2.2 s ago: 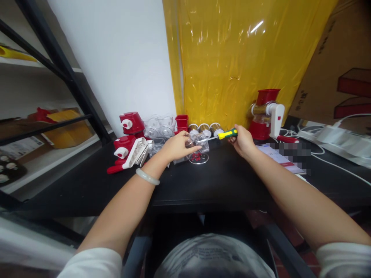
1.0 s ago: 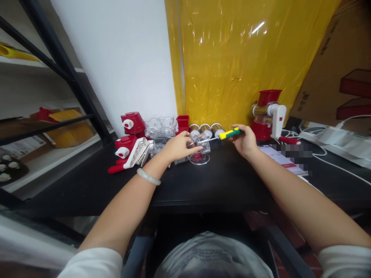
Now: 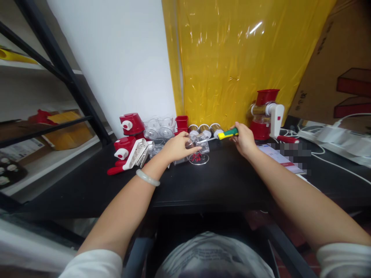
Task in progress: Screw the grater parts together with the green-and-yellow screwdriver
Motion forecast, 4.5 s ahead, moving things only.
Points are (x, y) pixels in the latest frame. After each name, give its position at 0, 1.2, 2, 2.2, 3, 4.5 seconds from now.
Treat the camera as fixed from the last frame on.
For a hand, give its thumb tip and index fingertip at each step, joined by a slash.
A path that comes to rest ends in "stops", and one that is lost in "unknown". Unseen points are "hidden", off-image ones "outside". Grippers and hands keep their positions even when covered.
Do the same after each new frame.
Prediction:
clear plastic grater housing: (195, 151) (196, 126) (205, 122) (203, 122) (192, 118) (178, 112)
clear plastic base plate: hidden (202, 141) (208, 140) (207, 140) (202, 153) hidden
left hand: (201, 149)/(191, 150) (196, 136)/(199, 143) (205, 134)/(209, 140) (203, 134)/(208, 140) (186, 126)/(186, 125) (175, 117)/(169, 122)

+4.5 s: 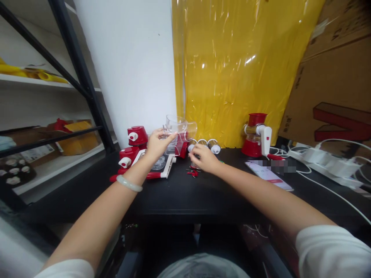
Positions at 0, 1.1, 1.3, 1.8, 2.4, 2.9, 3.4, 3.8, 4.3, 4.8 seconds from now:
clear plastic grater housing: (180, 130) (233, 141) (233, 141) (225, 139) stops
clear plastic base plate: hidden (198, 163) (199, 164) (198, 164) (197, 163) (191, 152) (173, 136) (165, 134) (158, 149) (155, 154)
left hand: (177, 133)/(172, 136) (197, 165)/(200, 159) (198, 168)/(201, 162) (194, 166)/(199, 163) (192, 164)/(198, 162) (192, 153)/(194, 150) (175, 141)/(171, 136) (163, 133)/(161, 136) (155, 153)/(156, 150) (152, 158)/(154, 153)
right hand: (189, 154)/(189, 158) (228, 136)/(229, 126) (228, 138)/(228, 128) (224, 140)/(222, 130) (220, 139)/(220, 128) (215, 126)/(213, 121) (172, 139)/(175, 125) (161, 138)/(166, 130) (158, 158)/(158, 146) (154, 166)/(152, 151)

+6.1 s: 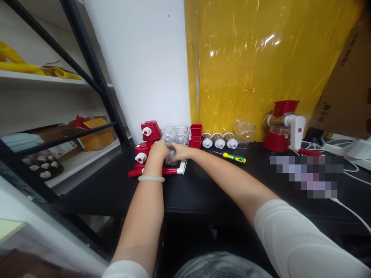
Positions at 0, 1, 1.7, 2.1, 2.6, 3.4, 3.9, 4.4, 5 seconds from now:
red rotary grater with white crank: (281, 130) (281, 130) (281, 130) (283, 129) (280, 134) (271, 150) (251, 152) (240, 153) (246, 149)
red food pusher: (285, 108) (285, 108) (285, 108) (285, 108) (285, 108) (264, 110) (246, 119) (235, 121) (236, 121)
left hand: (166, 154)/(166, 149) (166, 154)/(165, 148) (183, 137)/(181, 138) (222, 162)/(219, 156) (221, 167)/(219, 159) (220, 164)/(221, 159) (226, 172)/(228, 166) (218, 167)/(218, 171) (218, 165)/(216, 168)
right hand: (168, 163)/(167, 148) (169, 163)/(168, 148) (250, 103)/(251, 98) (284, 122)/(309, 112) unknown

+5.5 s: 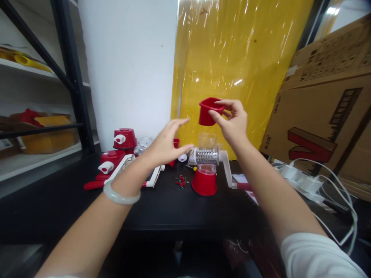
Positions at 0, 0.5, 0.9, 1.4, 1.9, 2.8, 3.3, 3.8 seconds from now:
red food pusher: (210, 111) (177, 132) (176, 144) stops
left hand: (190, 145)/(190, 121) (173, 136)/(176, 129) (175, 148)/(176, 148) (177, 151)/(175, 149) (174, 149)/(175, 149) (173, 151)/(174, 151) stops
right hand: (207, 113)/(212, 105) (179, 129)/(177, 124) (196, 132)/(198, 129) (197, 134)/(197, 134) (196, 133)/(197, 133) (180, 159)/(177, 156) (170, 170)/(168, 166) (170, 169)/(169, 165)

